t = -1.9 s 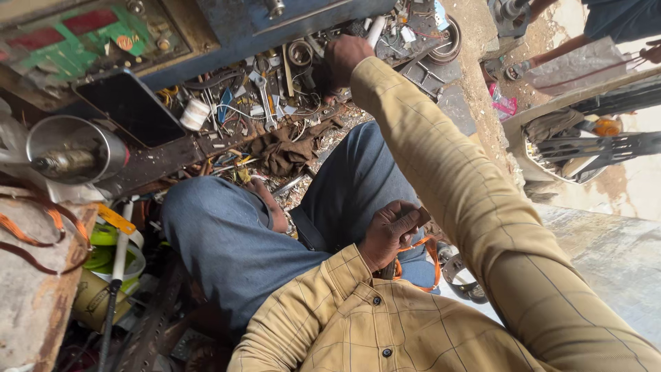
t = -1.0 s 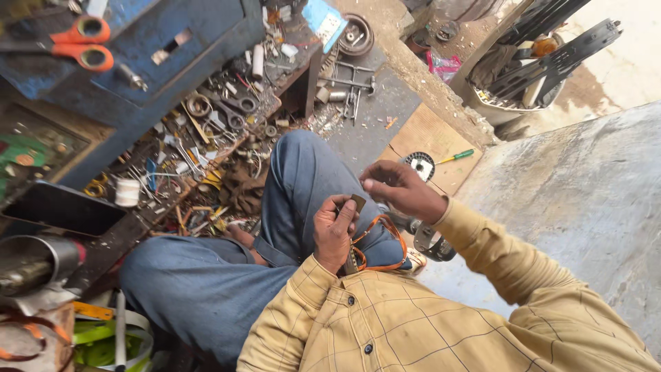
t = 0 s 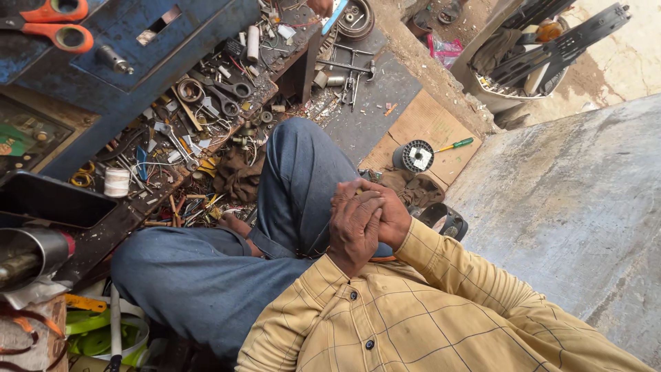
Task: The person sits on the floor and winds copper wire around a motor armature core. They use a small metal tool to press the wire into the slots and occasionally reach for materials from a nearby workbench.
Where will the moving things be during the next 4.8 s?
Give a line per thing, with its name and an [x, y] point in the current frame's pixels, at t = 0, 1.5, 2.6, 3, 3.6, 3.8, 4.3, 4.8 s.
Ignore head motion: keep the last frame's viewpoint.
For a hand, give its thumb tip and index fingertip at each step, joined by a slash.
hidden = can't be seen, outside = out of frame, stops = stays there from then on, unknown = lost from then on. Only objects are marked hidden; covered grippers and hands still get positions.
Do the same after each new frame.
left hand: [380, 207]/[382, 197] [345, 190]/[335, 176] [337, 188]/[336, 177] [337, 190]/[335, 178] [337, 192]/[338, 180] stops
right hand: [362, 182]/[349, 185] [213, 70]/[204, 55] [210, 61]/[213, 53] [228, 51]/[230, 46] [224, 72]/[226, 61] [226, 62]/[226, 56] [231, 91]/[225, 71] [223, 73]/[220, 56]

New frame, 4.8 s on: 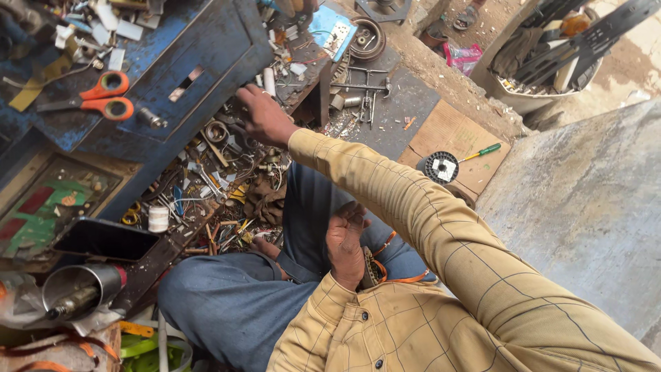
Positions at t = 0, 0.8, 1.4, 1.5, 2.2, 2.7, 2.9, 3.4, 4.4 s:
small yellowish insulation paper strip: hidden [388, 207] [379, 212] [373, 212] [376, 216] [379, 219] [382, 216] [389, 221] [391, 224]
left hand: [357, 217]/[356, 205] [380, 218]/[381, 210] [371, 218]/[366, 207] [370, 216]/[371, 210] [366, 215]/[366, 209] [377, 220]/[376, 217] [384, 224]/[383, 221] [392, 228]/[388, 217] [393, 228]/[385, 224]
right hand: [242, 114]/[238, 99] [389, 217]/[382, 208] [406, 221]/[388, 207] [384, 180]/[373, 167] [272, 120]/[266, 101] [388, 216]/[383, 219] [390, 215]/[383, 212] [395, 224]/[389, 214] [401, 230]/[394, 219]

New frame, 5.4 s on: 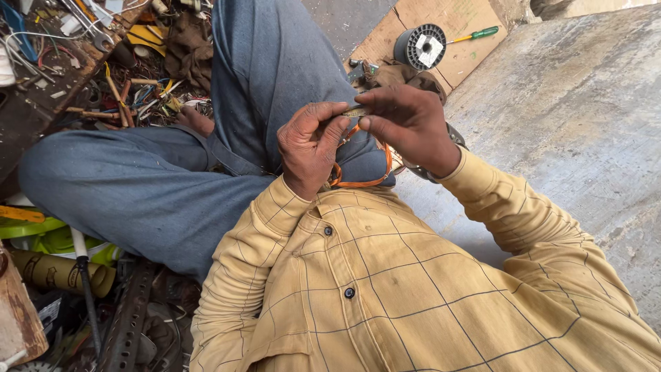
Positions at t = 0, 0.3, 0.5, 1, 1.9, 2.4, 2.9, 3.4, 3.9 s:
motor stator core with copper coils: [331, 176] [331, 176] [331, 176] [331, 176] [331, 176] [331, 176] [331, 176] [321, 180] [315, 171]
small yellowish insulation paper strip: [354, 111] [357, 119] [354, 122] [350, 124] [353, 124] [353, 127] [327, 155] [315, 160] [329, 147]
left hand: [348, 118]/[345, 107] [350, 124]/[347, 116] [347, 124]/[346, 120] [344, 127]/[343, 122] [350, 126]/[345, 120] [351, 128]/[347, 123] [287, 142]/[277, 82] [304, 154]/[287, 112] [322, 203]/[306, 142]
right hand: [367, 122]/[361, 105] [364, 125]/[363, 113] [360, 130]/[361, 120] [359, 129]/[356, 115] [356, 132]/[356, 116] [357, 135]/[358, 122] [340, 155]/[336, 146] [323, 166]/[319, 156] [337, 152]/[336, 142]

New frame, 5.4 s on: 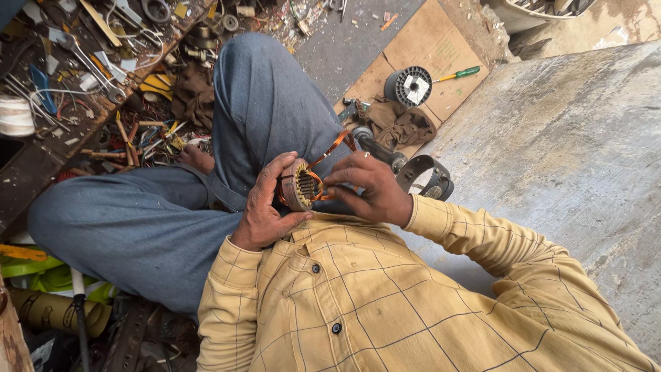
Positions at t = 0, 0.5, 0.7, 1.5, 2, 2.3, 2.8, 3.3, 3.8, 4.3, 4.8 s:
motor stator core with copper coils: [299, 185] [297, 182] [299, 180] [304, 175] [305, 170] stops
left hand: [314, 218]/[291, 157] [314, 214]/[290, 153] [313, 211]/[290, 153] [320, 207]/[302, 157] [321, 202]/[302, 157] [321, 201]/[303, 156] [321, 199]/[303, 156] [322, 198]/[303, 156] stops
right hand: [332, 193]/[328, 182] [334, 183]/[332, 173] [338, 177]/[336, 167] [328, 191]/[324, 181] [329, 187]/[326, 175] [326, 185]/[323, 173] [323, 187]/[320, 172] [328, 188]/[325, 175] [327, 190]/[325, 177] [325, 187]/[328, 179] [327, 191]/[322, 178]

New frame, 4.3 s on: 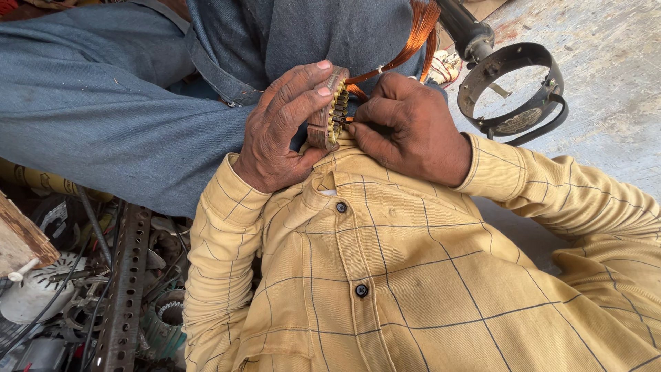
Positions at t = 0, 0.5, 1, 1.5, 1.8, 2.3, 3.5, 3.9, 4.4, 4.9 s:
motor stator core with copper coils: [327, 107] [328, 108] [326, 108] [327, 109] [325, 112] [317, 117] [302, 66] [314, 67] [313, 68] [305, 63]
left hand: [346, 146]/[327, 95] [342, 142]/[326, 95] [345, 148]/[322, 93] [345, 152]/[322, 93] [340, 158]/[316, 88] [311, 161]/[321, 83] [320, 116]/[306, 113] [312, 108]/[305, 123] [308, 92]/[301, 109] [313, 124]/[303, 113]
right hand: [354, 134]/[360, 121] [357, 139]/[350, 119] [357, 142]/[357, 131] [357, 143]/[346, 126] [363, 146]/[354, 130] [381, 134]/[339, 136] [355, 97]/[327, 96] [351, 104]/[324, 81] [359, 79]/[328, 77] [352, 84]/[332, 69]

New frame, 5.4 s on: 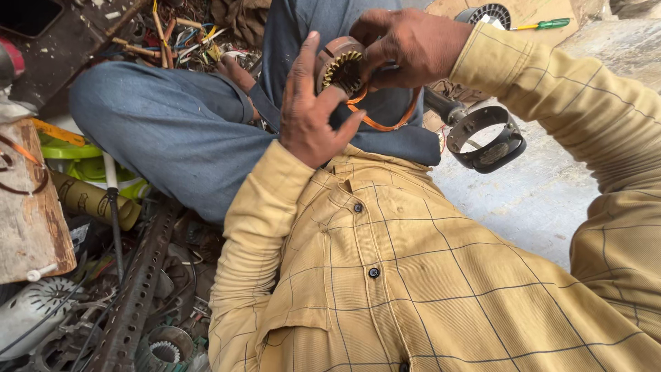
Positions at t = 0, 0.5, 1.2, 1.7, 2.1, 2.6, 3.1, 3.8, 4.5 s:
motor stator core with copper coils: [342, 68] [353, 68] [349, 78] [347, 79] [346, 78] [398, 107] [359, 117] [360, 113] [362, 109]
left hand: [354, 112]/[340, 100] [351, 90]/[342, 100] [352, 112]/[346, 110] [338, 102]/[327, 66] [347, 101]/[334, 64] [346, 180]/[329, 127] [351, 122]/[347, 100] [353, 110]/[348, 99] [353, 100]/[344, 106]
right hand: [376, 88]/[364, 78] [378, 83]/[361, 83] [377, 93]/[365, 87] [384, 85]/[376, 65] [372, 76]/[372, 52] [392, 108]/[387, 65] [368, 96]/[366, 87] [396, 104]/[391, 91] [388, 99]/[386, 82]

